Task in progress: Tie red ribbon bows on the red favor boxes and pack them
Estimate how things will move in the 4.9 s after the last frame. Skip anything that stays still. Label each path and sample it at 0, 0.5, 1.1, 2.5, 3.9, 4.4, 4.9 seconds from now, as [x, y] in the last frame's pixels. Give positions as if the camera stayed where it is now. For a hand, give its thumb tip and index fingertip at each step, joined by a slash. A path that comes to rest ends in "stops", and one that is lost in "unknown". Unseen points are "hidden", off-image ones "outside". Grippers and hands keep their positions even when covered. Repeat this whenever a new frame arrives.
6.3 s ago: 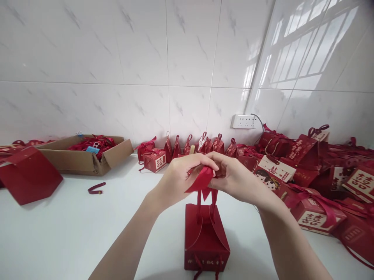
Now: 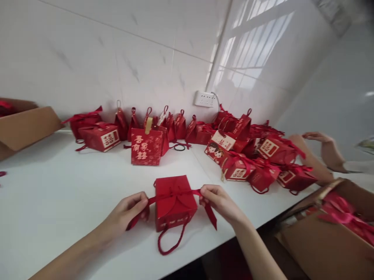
red satin ribbon: [174, 195] [175, 196] [175, 198] [173, 185] [168, 189] stops
left hand: [148, 197]/[141, 214] [144, 200]/[133, 214] [148, 207]/[137, 220] [170, 185]/[153, 197] [164, 184]/[165, 189] [154, 192]/[150, 199] [165, 186]/[153, 196]
right hand: [199, 189]/[202, 200] [202, 186]/[206, 199] [201, 192]/[206, 206] [179, 182]/[182, 175] [174, 185]/[171, 189] [179, 186]/[172, 186] [177, 190]/[170, 184]

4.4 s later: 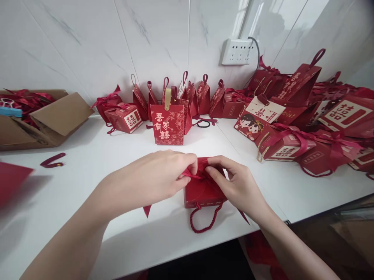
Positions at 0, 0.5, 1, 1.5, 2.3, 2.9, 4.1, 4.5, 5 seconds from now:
red satin ribbon: [199, 169] [199, 169] [203, 172] [204, 171] [206, 169] [205, 169] [204, 170] [205, 170] [208, 172]
left hand: [183, 174]/[179, 181] [194, 168]/[182, 179] [200, 167]/[201, 181] [202, 160]/[200, 165] [207, 172]/[204, 179] [211, 176]/[202, 179] [211, 178]/[199, 181] [208, 175]/[201, 179] [210, 176]/[202, 180]
right hand: [209, 167]/[202, 167] [207, 171]/[199, 165] [207, 169]/[196, 170] [208, 171]/[203, 174] [210, 169]/[209, 169] [211, 168]/[209, 169] [210, 169]/[209, 169] [208, 176]/[206, 168] [213, 174]/[210, 170]

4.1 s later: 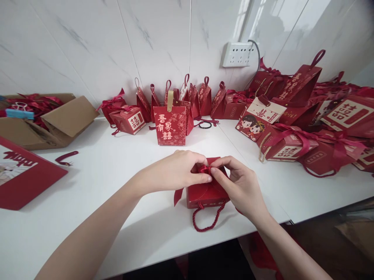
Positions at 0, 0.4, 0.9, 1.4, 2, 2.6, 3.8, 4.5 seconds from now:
red favor box with rope handle: [207, 185] [207, 185] [209, 188] [210, 188] [210, 186] [211, 185] [213, 183] [215, 185]
red satin ribbon: [206, 169] [207, 168] [210, 171] [211, 171] stops
left hand: [213, 177]/[201, 180] [209, 174]/[203, 177] [211, 174]/[204, 179] [211, 175]/[207, 181] [210, 173]/[204, 181] [213, 173]/[203, 184] [197, 180]/[195, 184] [197, 180]/[195, 186]
right hand: [211, 167]/[210, 168] [210, 174]/[208, 167] [214, 172]/[212, 168] [218, 171]/[213, 168] [222, 183]/[219, 185] [217, 177]/[214, 182] [236, 168]/[237, 182] [211, 143]/[215, 150]

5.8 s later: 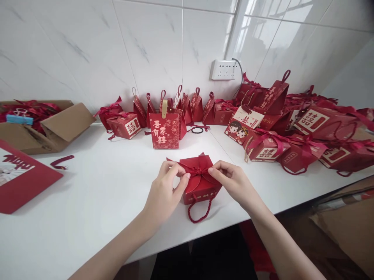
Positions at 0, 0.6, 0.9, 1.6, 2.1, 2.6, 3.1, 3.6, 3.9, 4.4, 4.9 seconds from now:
red favor box with rope handle: [200, 180] [201, 180] [201, 181] [201, 180] [196, 179] [189, 174] [190, 173] [190, 176] [190, 177] stops
red satin ribbon: [198, 171] [200, 172] [201, 174] [200, 175] [196, 171] [186, 164] [186, 164] [187, 166] [186, 168] [186, 169] [188, 171]
left hand: [185, 175]/[185, 179] [186, 173]/[183, 183] [186, 176]/[179, 185] [185, 178]/[178, 187] [187, 187]/[177, 158] [175, 164]/[173, 156] [174, 161]/[174, 162] [172, 159]/[169, 159] [178, 163]/[176, 164] [173, 161]/[175, 158] [178, 166]/[176, 170]
right hand: [208, 168]/[211, 177] [214, 166]/[219, 177] [216, 167]/[223, 178] [217, 168]/[226, 178] [226, 165]/[210, 163] [220, 168]/[218, 159] [193, 154]/[206, 164] [197, 155]/[205, 166] [197, 158]/[205, 168] [197, 161]/[206, 170] [194, 157]/[207, 170]

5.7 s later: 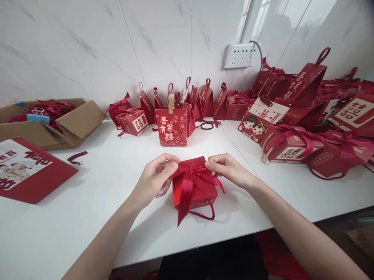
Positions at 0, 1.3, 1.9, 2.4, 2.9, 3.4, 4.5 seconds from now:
red favor box with rope handle: [195, 184] [196, 184] [198, 181] [209, 196] outside hidden hidden
red satin ribbon: [192, 173] [194, 174] [195, 171] [209, 192] hidden hidden hidden
left hand: [179, 163]/[179, 167] [180, 169]/[171, 188] [183, 169]/[177, 185] [186, 180]/[183, 189] unknown
right hand: [203, 164]/[216, 175] [204, 165]/[219, 176] [221, 162]/[212, 160] [218, 214]/[227, 159] unknown

